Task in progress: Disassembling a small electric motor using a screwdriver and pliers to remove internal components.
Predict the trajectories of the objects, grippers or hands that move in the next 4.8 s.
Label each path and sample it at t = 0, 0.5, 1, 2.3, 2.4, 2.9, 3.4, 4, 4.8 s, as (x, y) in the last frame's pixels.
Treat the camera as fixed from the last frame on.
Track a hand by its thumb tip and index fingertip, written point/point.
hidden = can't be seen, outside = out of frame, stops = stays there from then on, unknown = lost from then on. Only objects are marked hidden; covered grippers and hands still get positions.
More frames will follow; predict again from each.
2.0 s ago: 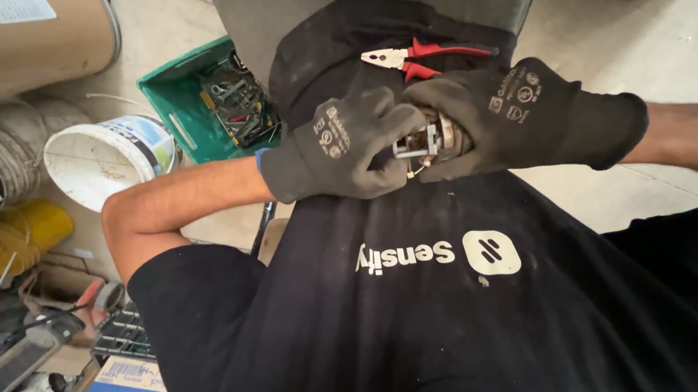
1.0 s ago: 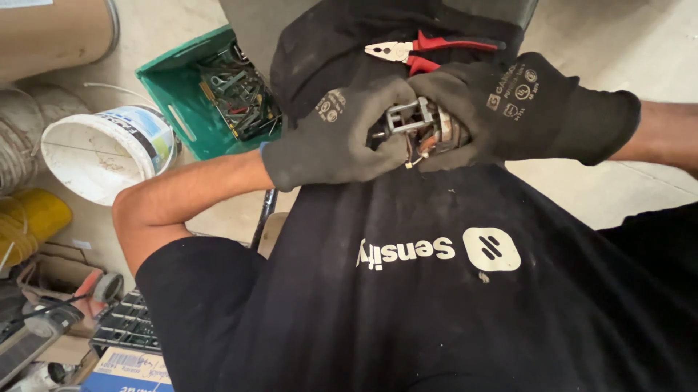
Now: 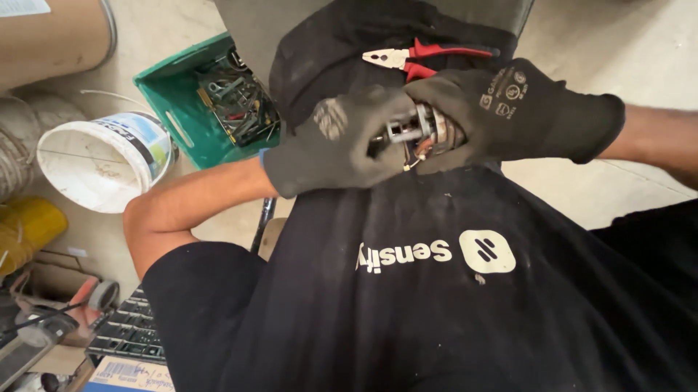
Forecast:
small electric motor: (425, 130) (440, 144) (430, 156) (381, 97) (374, 98) (363, 85) (368, 92) (362, 86) (358, 63)
red-handled pliers: (414, 60) (414, 60) (414, 60) (425, 61) (438, 37) (473, 132) (447, 148) (445, 134) (423, 63)
left hand: (405, 144)/(415, 123) (390, 177)/(412, 86) (398, 172)/(426, 129) (362, 94)/(417, 92) (394, 116)/(409, 82) (383, 131)/(341, 14) (392, 128)/(338, 18) (384, 116)/(326, 7) (379, 100)/outside
right hand: (416, 174)/(411, 119) (445, 187)/(413, 79) (430, 183)/(406, 97) (442, 73)/(457, 69) (463, 46)/(472, 53) (494, 156)/(476, 159) (481, 170)/(442, 166) (473, 164)/(443, 149) outside

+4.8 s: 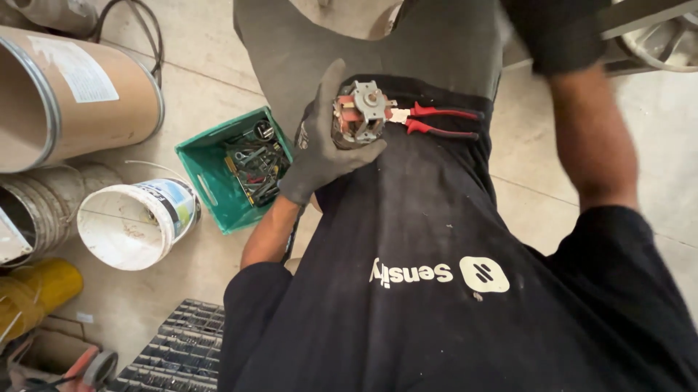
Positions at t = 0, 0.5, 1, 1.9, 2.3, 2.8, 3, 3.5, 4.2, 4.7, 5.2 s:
small electric motor: (361, 114) (353, 128) (384, 135) (403, 160) (404, 159) (391, 149) (390, 140) (384, 108) (389, 132) (385, 144) (385, 141)
red and black flathead screwdriver: hidden hidden (471, 152) (443, 166) (444, 162) (435, 156) (424, 151) (412, 119) (442, 135) (478, 154) (465, 157)
left hand: (378, 141)/(338, 65) (367, 157)/(362, 81) (398, 161)/(384, 97) (410, 190)/(392, 115) (412, 191)/(394, 118) (406, 175)/(391, 122) (410, 163)/(391, 122) (402, 123)/(385, 89) (404, 150)/(392, 114) (386, 152)/(394, 123) (393, 152)/(391, 112)

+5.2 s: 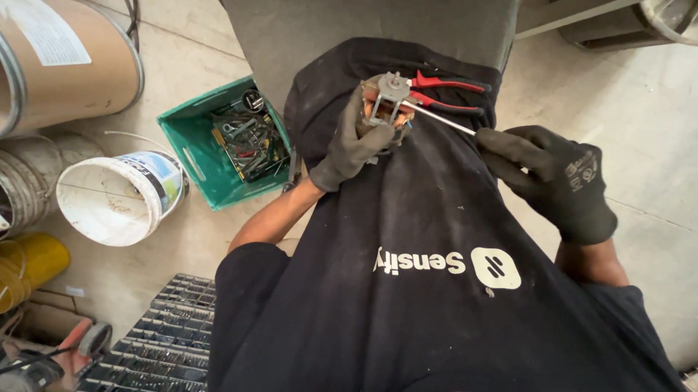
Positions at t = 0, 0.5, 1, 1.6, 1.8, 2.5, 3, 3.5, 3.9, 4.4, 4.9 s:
small electric motor: (386, 113) (384, 109) (373, 105) (383, 101) (391, 109) (366, 117) (372, 119) (365, 117) (362, 111) (393, 128) (400, 126)
red and black flathead screwdriver: (472, 133) (461, 127) (431, 120) (500, 110) (510, 83) (480, 138) (468, 134) (421, 131) (419, 128) (458, 127) (486, 127)
left hand: (395, 126)/(393, 80) (400, 129)/(388, 96) (388, 110)/(379, 89) (397, 125)/(383, 78) (410, 131)/(380, 75) (332, 100)/(385, 92) (337, 96)/(397, 85) (353, 103)/(389, 97) (354, 104)/(371, 67) (399, 155)/(401, 106) (408, 149)/(406, 103)
right hand: (491, 149)/(486, 134) (477, 150)/(465, 120) (445, 143)/(437, 118) (519, 137)/(509, 109) (500, 121)/(507, 122) (492, 155)/(486, 130) (476, 151)/(466, 125) (434, 155)/(430, 129) (432, 157)/(430, 127) (484, 149)/(469, 129) (500, 146)/(485, 120)

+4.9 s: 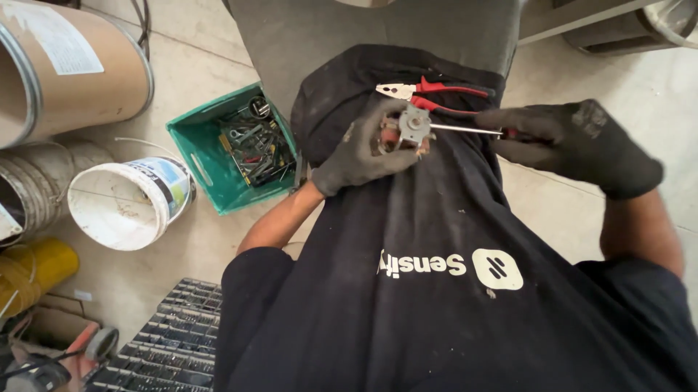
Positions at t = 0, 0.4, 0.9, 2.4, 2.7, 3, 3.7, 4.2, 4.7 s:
small electric motor: (404, 131) (403, 113) (443, 123) (429, 126) (437, 128) (438, 126) (436, 128) (426, 138) (432, 142)
red and black flathead screwdriver: (489, 132) (458, 99) (472, 95) (460, 116) (464, 110) (469, 110) (466, 112) (454, 119) (456, 111)
left hand: (412, 153)/(409, 108) (420, 134)/(397, 84) (428, 152)/(433, 100) (406, 137)/(403, 112) (419, 119)/(417, 112) (412, 106)/(414, 97) (402, 94)/(406, 95) (417, 109)/(412, 100) (413, 131)/(415, 75)
right hand: (503, 151)/(488, 125) (439, 165)/(447, 95) (438, 158)/(442, 92) (426, 160)/(440, 94) (446, 133)/(434, 97) (455, 125)/(434, 90) (449, 125)/(429, 109) (436, 139)/(424, 110) (447, 154)/(431, 104)

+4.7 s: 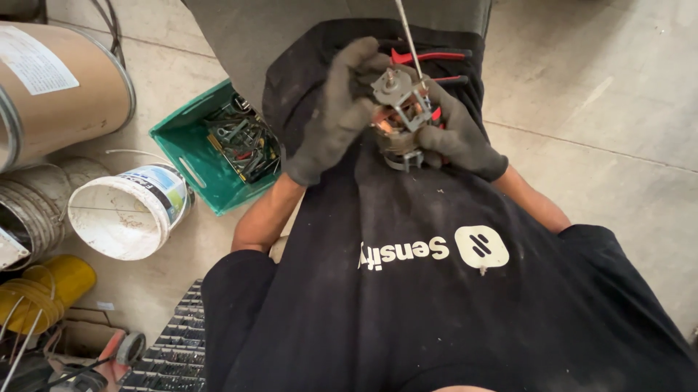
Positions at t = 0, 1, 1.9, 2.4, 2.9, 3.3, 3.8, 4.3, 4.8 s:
small electric motor: (400, 118) (365, 81) (368, 85) (375, 80) (379, 86) (378, 89) (357, 79) (393, 100) (380, 121)
red and black flathead screwdriver: (421, 79) (426, 105) (419, 100) (429, 85) (424, 82) (425, 76) (411, 84) (431, 111) (428, 119)
left hand: (380, 108)/(374, 46) (383, 85)/(369, 68) (394, 109)/(355, 66) (393, 112)/(350, 63) (393, 115)/(355, 58) (396, 117)/(361, 64) (384, 108)/(350, 60) (399, 132)/(372, 75) (374, 140)/(368, 100)
right hand: (415, 128)/(396, 76) (442, 130)/(432, 100) (442, 124)/(428, 101) (465, 113)/(441, 90) (458, 107)/(427, 83) (469, 96)/(434, 81) (446, 114)/(425, 78) (435, 131)/(428, 101) (436, 131)/(432, 109)

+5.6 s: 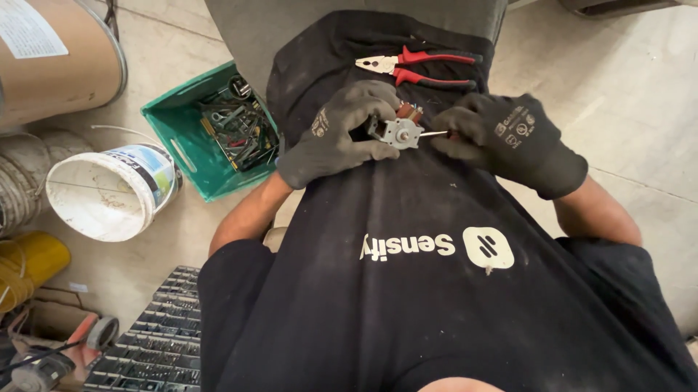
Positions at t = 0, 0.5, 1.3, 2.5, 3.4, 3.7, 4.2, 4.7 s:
small electric motor: (397, 128) (396, 131) (408, 117) (367, 83) (378, 125) (383, 124) (396, 121) (407, 132)
red and black flathead screwdriver: (440, 133) (430, 137) (425, 119) (474, 125) (478, 136) (470, 145) (428, 135) (435, 136)
left hand: (399, 154)/(392, 127) (376, 161)/(398, 115) (422, 151)/(406, 99) (392, 115)/(361, 78) (390, 140)/(409, 123) (386, 148)/(410, 114) (413, 159)/(414, 127) (415, 164)/(421, 125)
right hand: (435, 143)/(433, 121) (434, 143)/(436, 137) (436, 129)/(443, 127) (471, 139)/(470, 130) (499, 147)/(470, 128) (492, 153)/(465, 144) (435, 143)/(421, 137) (450, 149)/(457, 159)

